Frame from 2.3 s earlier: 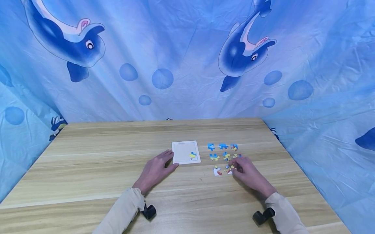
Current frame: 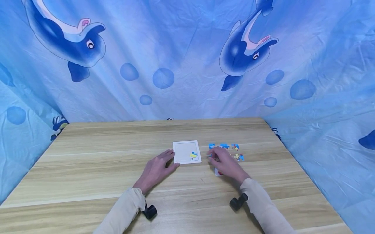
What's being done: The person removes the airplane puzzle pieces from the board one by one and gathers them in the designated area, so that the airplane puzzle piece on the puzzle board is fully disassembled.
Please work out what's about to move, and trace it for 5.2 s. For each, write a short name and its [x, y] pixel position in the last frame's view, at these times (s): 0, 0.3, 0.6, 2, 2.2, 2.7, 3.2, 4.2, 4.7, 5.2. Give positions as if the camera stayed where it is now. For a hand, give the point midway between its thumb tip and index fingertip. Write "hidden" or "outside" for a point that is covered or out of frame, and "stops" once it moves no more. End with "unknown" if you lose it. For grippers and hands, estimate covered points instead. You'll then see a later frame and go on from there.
yellow, blue and white corner puzzle piece: [194, 156] [194, 156] [194, 156] [194, 155] [193, 155] [193, 155] [195, 155] [209, 156] [215, 158] [223, 158]
right hand: [205, 159] [201, 158] [197, 158] [190, 156] [189, 156] [189, 155] [192, 154] [206, 154] [213, 156] [221, 158]

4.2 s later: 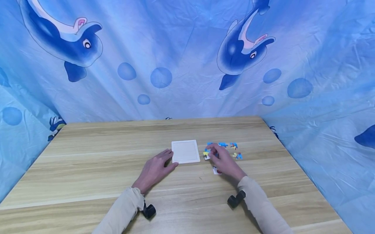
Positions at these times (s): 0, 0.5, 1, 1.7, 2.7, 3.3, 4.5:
yellow, blue and white corner puzzle piece: [207, 155] [213, 157] [221, 157] [229, 159] [239, 162] [241, 166] [241, 168]
right hand: [204, 153] [211, 155] [219, 157] [228, 158] [238, 160] [241, 165] [241, 168]

